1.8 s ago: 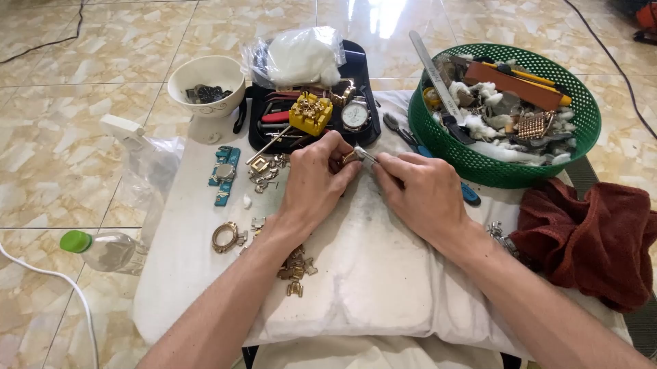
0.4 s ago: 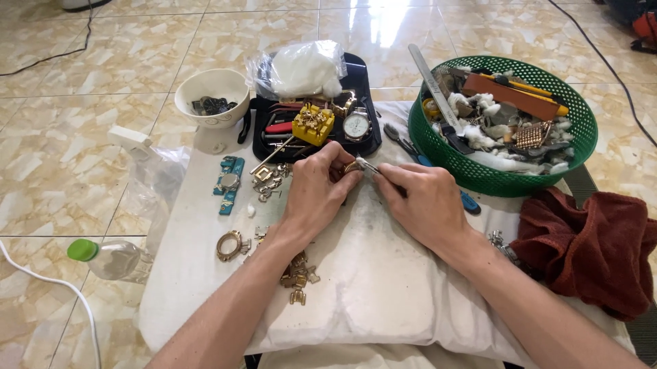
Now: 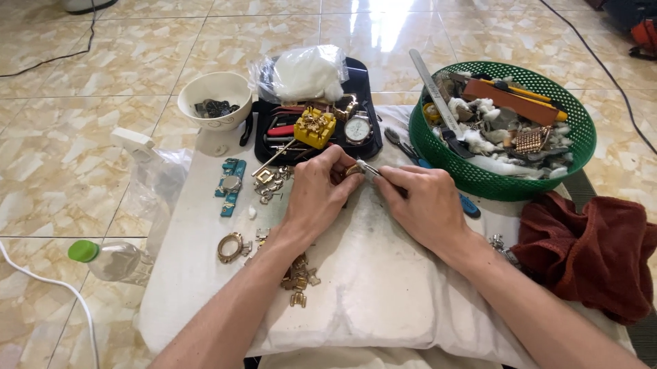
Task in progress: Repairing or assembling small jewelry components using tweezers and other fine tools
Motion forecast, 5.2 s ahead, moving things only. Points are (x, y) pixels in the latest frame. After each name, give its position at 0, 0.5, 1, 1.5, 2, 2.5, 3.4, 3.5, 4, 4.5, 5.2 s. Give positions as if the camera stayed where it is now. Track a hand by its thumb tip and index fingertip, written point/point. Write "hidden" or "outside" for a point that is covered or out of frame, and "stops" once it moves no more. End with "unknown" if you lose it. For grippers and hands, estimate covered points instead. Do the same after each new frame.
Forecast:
metal tweezers: (381, 178) (379, 176) (380, 174) (393, 166) (384, 171) (388, 170) (379, 171) (378, 172) (376, 171) (375, 173) (384, 168)
small white cotton wad: (361, 163) (359, 162) (360, 160) (371, 148) (361, 155) (365, 154) (357, 155) (356, 155) (355, 155) (353, 157) (363, 150)
left hand: (360, 180)/(356, 169) (360, 180)/(354, 167) (360, 178)/(356, 167) (357, 166)/(347, 154) (360, 170)/(355, 158) (356, 169)/(350, 159) (362, 174)/(352, 163) (362, 174)/(352, 163) (360, 172)/(350, 164) (361, 173)/(348, 166) (362, 164)/(358, 149)
right hand: (378, 173)/(375, 167) (379, 174)/(374, 165) (378, 174)/(373, 164) (390, 164)/(382, 154) (383, 168)/(377, 157) (383, 168)/(378, 158) (375, 171)/(371, 165) (375, 172)/(371, 166) (373, 172)/(371, 165) (373, 173)/(369, 169) (381, 167)/(376, 155)

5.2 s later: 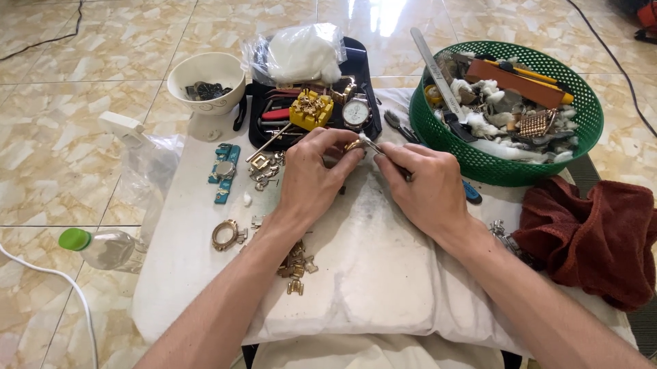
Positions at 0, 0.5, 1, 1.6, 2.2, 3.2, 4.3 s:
left hand: (362, 152)/(358, 137) (359, 161)/(352, 153) (361, 162)/(350, 158) (360, 165)/(351, 159) (360, 164)/(350, 158) (362, 163)/(350, 158) (361, 150)/(358, 140)
right hand: (382, 155)/(377, 142) (381, 157)/(377, 149) (379, 159)/(377, 154) (382, 160)/(380, 153) (382, 161)/(379, 155) (378, 162)/(370, 155) (389, 158)/(387, 148)

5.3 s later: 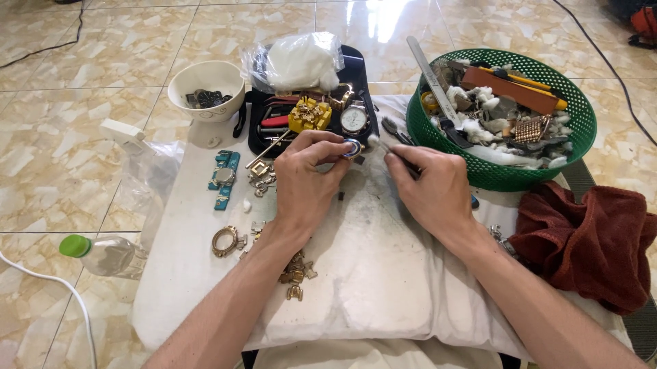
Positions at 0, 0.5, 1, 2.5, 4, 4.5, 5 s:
small gold watch with blue dial: (350, 149) (362, 156) (362, 155) (358, 151) (352, 147) (332, 135) (346, 126)
left hand: (349, 158)/(353, 142) (364, 170)/(362, 145) (374, 173)/(343, 129) (367, 166)/(348, 121) (363, 160)/(344, 117) (344, 151)/(328, 112) (352, 140)/(347, 110)
right hand: (393, 155)/(389, 145) (384, 160)/(378, 147) (388, 161)/(383, 150) (386, 164)/(374, 155) (393, 158)/(385, 154) (399, 154)/(392, 144) (400, 155)/(392, 144)

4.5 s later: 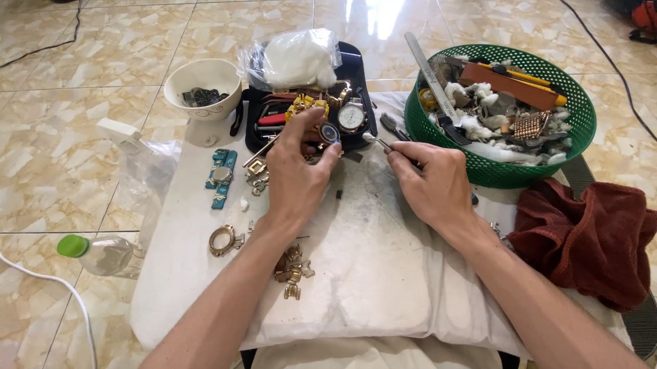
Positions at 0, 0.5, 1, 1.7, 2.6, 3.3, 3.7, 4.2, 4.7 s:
small gold watch with blue dial: (328, 132) (342, 123) (343, 126) (331, 131) (331, 131) (334, 133) (330, 162) (324, 158) (316, 153)
metal tweezers: (392, 152) (393, 150) (393, 147) (390, 153) hidden (421, 187) stops
left hand: (340, 148)/(324, 109) (349, 137)/(343, 107) (349, 139)/(344, 114) (306, 116)/(302, 86) (324, 145)/(317, 140) (327, 151)/(321, 122) (340, 174)/(343, 148) (339, 171)/(332, 146) (327, 165)/(328, 136)
right hand: (397, 151)/(390, 141) (397, 152)/(389, 141) (395, 149)/(391, 139) (388, 161)/(383, 134) (352, 152)/(349, 142) (347, 138)/(345, 135) (354, 165)/(346, 157) (345, 160)/(347, 152) (342, 156)/(345, 150)

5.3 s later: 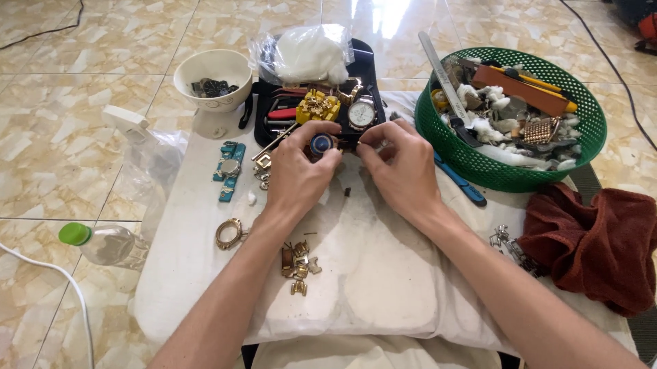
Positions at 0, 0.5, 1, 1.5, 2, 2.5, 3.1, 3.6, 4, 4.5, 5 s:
small gold watch with blue dial: (321, 145) (350, 148) (349, 148) (343, 140) (344, 141) (344, 143) (345, 143) (346, 145) stops
metal tweezers: hidden hidden hidden hidden (405, 155) (403, 150) (403, 151) (388, 153) (385, 156) stops
small white cotton wad: hidden hidden hidden hidden (389, 135) (381, 137) (384, 145) (364, 144) (362, 146) stops
left hand: (333, 156)/(342, 130) (354, 157)/(359, 137) (356, 156)/(356, 134) (348, 146)/(347, 126) (350, 145)/(347, 127) (352, 147)/(348, 129) (353, 147)/(350, 128) (352, 148)/(351, 131) (352, 147)/(353, 130) (363, 159)/(354, 132) (360, 160)/(352, 134)
right hand: (363, 148)/(362, 139) (376, 152)/(369, 139) (372, 153)/(368, 140) (370, 157)/(364, 145) (392, 142)/(397, 138) (409, 153)/(409, 151) (409, 154)/(411, 154) (393, 154)/(386, 152) (385, 156)/(382, 149) (385, 155)/(382, 148) (388, 160)/(383, 153)

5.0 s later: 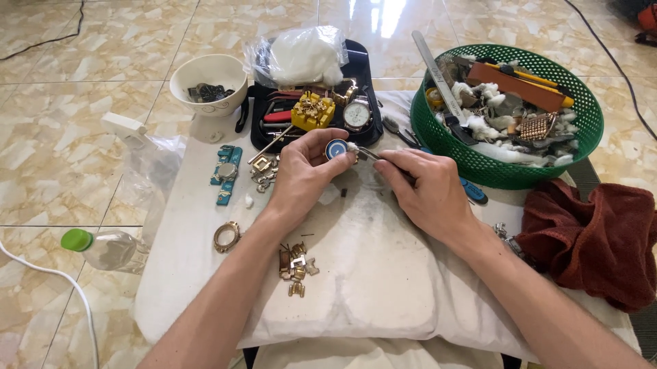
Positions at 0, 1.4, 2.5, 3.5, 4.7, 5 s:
small gold watch with blue dial: (337, 150) (337, 150) (340, 156) (337, 147) (354, 153) (354, 153)
metal tweezers: (377, 158) (376, 160) (390, 157) (394, 156) (388, 158) (385, 158)
left hand: (355, 161)/(347, 135) (352, 151)/(343, 136) (366, 173)/(354, 140) (353, 161)/(346, 127) (369, 161)/(364, 141) (367, 156)/(367, 140)
right hand: (382, 161)/(377, 155) (377, 159)/(374, 161) (388, 158)/(390, 150) (392, 160)/(392, 151) (379, 159)/(366, 138) (376, 158)/(366, 140)

